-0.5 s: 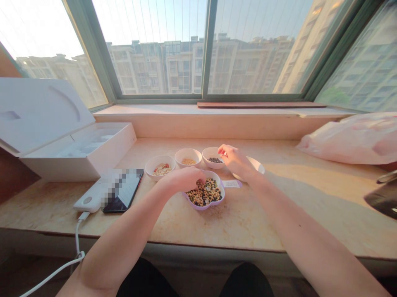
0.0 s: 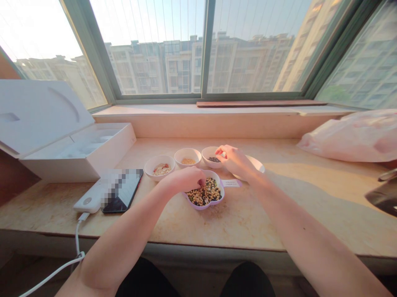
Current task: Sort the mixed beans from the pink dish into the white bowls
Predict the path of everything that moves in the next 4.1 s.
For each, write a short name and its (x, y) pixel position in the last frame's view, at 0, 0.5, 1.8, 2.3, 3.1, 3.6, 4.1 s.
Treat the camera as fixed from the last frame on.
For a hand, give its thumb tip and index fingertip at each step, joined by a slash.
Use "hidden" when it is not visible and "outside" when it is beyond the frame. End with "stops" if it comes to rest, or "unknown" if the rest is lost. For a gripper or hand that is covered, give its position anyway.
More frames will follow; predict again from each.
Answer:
small dark bean: hidden hidden hidden hidden (199, 172) (217, 154) (217, 155)
left hand: (198, 187)/(200, 195) (200, 184)/(199, 191) (185, 159)/(185, 166) (186, 160)/(186, 166) (188, 159)/(191, 162) (193, 187)/(194, 192) (192, 187)/(199, 196)
right hand: (219, 156)/(216, 157) (217, 158)/(216, 156) (203, 196)/(207, 194) (205, 186)/(202, 191) (207, 175)/(199, 178) (219, 157)/(216, 160) (219, 156)/(216, 157)

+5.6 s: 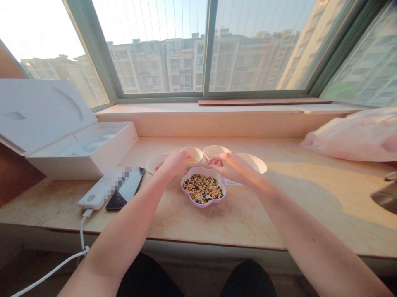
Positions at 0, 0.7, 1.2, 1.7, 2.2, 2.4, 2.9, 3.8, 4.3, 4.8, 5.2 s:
small pale bean: hidden hidden hidden hidden hidden hidden hidden hidden hidden (201, 166) (221, 150)
left hand: (189, 159)/(192, 164) (191, 162)/(191, 167) (191, 161)/(192, 165) (191, 161)/(191, 165) (191, 161)/(192, 164) (191, 160)/(193, 164) (208, 162)/(210, 163) (189, 157)/(192, 161) (193, 160)/(194, 166) (194, 162)/(196, 169) (197, 178)/(201, 182)
right hand: (210, 167)/(208, 169) (201, 185)/(203, 188) (206, 184)/(201, 187) (208, 183)/(196, 185) (208, 182)/(197, 184) (208, 181)/(198, 183) (206, 164)/(204, 164) (209, 183)/(199, 186) (202, 181)/(196, 184) (205, 173)/(202, 172) (222, 158)/(220, 156)

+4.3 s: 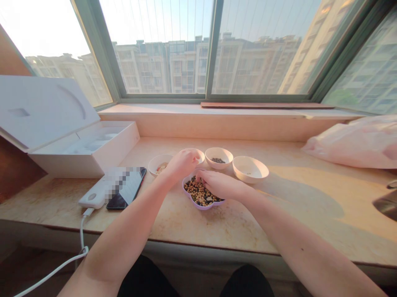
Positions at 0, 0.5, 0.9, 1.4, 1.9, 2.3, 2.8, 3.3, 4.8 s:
small yellow bean: hidden hidden hidden hidden (212, 178) (204, 158) (192, 154) hidden hidden
small pale bean: hidden (203, 167) (223, 152) (241, 161) (240, 163) hidden hidden hidden hidden
left hand: (194, 161)/(196, 168) (196, 164)/(198, 171) (198, 180)/(202, 184) (199, 185)/(206, 192) (196, 181)/(213, 183) (197, 164)/(207, 162) (188, 158)/(196, 156) (191, 158)/(198, 156) unknown
right hand: (203, 183)/(197, 186) (207, 175)/(203, 174) (224, 161)/(222, 158) (247, 166)/(240, 164) (249, 171)/(238, 166) (238, 163)/(237, 162) (214, 176)/(212, 179) (208, 189)/(201, 189) (211, 161)/(213, 162)

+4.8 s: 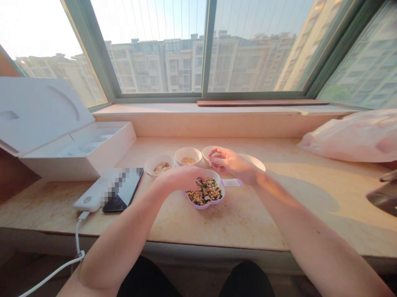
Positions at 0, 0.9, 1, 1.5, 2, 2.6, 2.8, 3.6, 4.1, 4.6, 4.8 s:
small pale bean: (210, 158) (240, 153) (239, 154) (239, 160) hidden hidden hidden hidden hidden hidden hidden
right hand: (208, 160)/(210, 160) (245, 158)/(239, 156) (245, 159)/(239, 157) (248, 166)/(239, 163) (239, 160)/(237, 161) (221, 158)/(222, 160) (213, 169)/(211, 171) (215, 181)/(209, 186) (216, 178)/(211, 184) (215, 179)/(205, 184) (214, 179)/(205, 183)

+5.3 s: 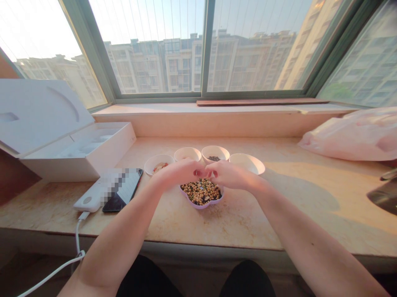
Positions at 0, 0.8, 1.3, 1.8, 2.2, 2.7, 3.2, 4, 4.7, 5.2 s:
small pale bean: hidden hidden hidden hidden (205, 164) (208, 159) (237, 157) hidden hidden hidden
left hand: (195, 178)/(200, 183) (188, 159)/(193, 157) (187, 159)/(193, 159) (187, 160)/(194, 160) (189, 158)/(194, 158) (190, 160)/(193, 160) (199, 180)/(204, 181) (198, 193)/(199, 200) (194, 160)/(198, 164) (185, 156)/(192, 155)
right hand: (214, 179)/(205, 183) (204, 184)/(196, 186) (199, 191)/(194, 193) (201, 183)/(199, 184) (205, 165)/(207, 161) (209, 159)/(213, 154) (243, 161)/(237, 160) (237, 162)/(233, 162) (211, 176)/(210, 176) (204, 187)/(203, 187)

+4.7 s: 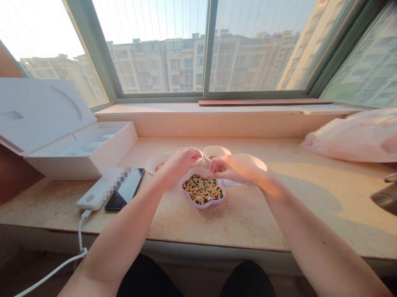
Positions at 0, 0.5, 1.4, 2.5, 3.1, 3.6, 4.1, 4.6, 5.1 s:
left hand: (196, 160)/(200, 164) (187, 156)/(193, 155) (187, 158)/(192, 159) (200, 157)/(204, 158) (202, 155)/(205, 157) (188, 153)/(190, 157) (189, 158)/(188, 165) (189, 158)/(189, 166) (197, 163)/(200, 168)
right hand: (213, 176)/(212, 176) (205, 187)/(204, 187) (202, 181)/(203, 179) (205, 157)/(213, 159) (205, 159)/(209, 158) (209, 183)/(203, 186) (204, 182)/(200, 184) (202, 167)/(207, 164) (223, 154)/(224, 154)

